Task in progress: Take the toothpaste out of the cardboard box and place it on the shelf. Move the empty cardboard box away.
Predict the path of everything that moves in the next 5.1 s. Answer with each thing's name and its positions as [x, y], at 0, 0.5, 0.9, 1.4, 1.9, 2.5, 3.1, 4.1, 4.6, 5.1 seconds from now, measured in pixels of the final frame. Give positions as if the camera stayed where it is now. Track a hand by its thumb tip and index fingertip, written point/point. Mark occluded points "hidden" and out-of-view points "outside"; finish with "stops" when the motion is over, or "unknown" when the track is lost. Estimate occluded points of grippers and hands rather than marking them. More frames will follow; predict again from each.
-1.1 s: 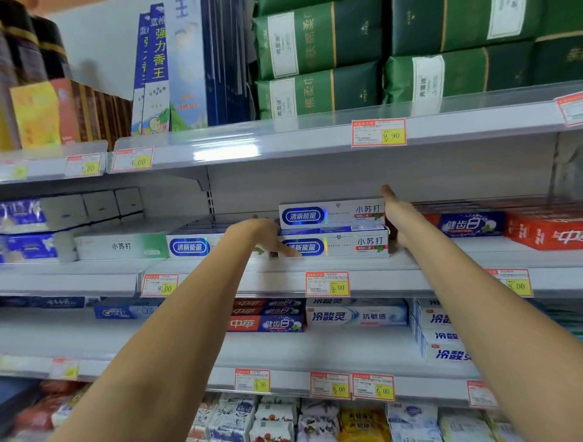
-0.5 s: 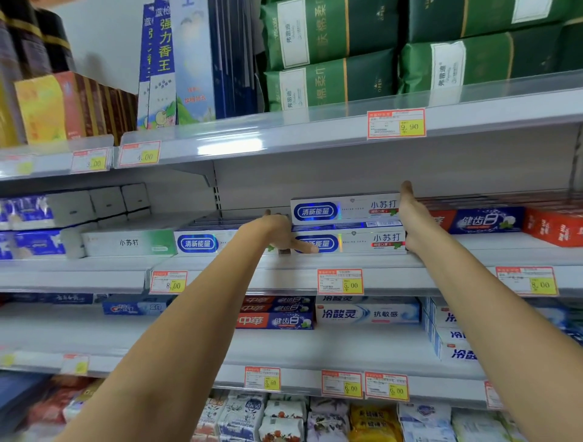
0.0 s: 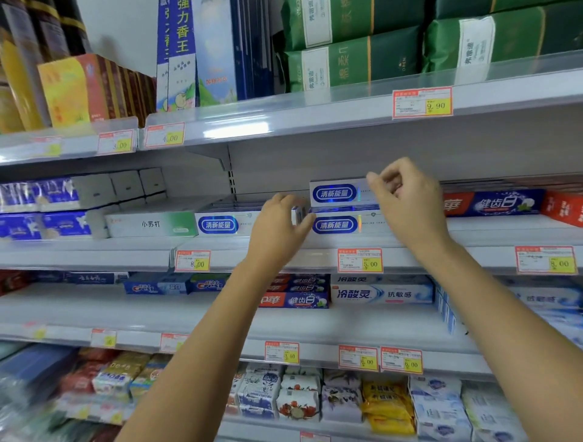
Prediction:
left hand: [315, 211]/[306, 204] [295, 432]/[282, 439] outside outside outside outside outside outside outside outside
right hand: [373, 171]/[381, 181] [325, 404]/[331, 399] outside outside outside outside outside outside outside outside

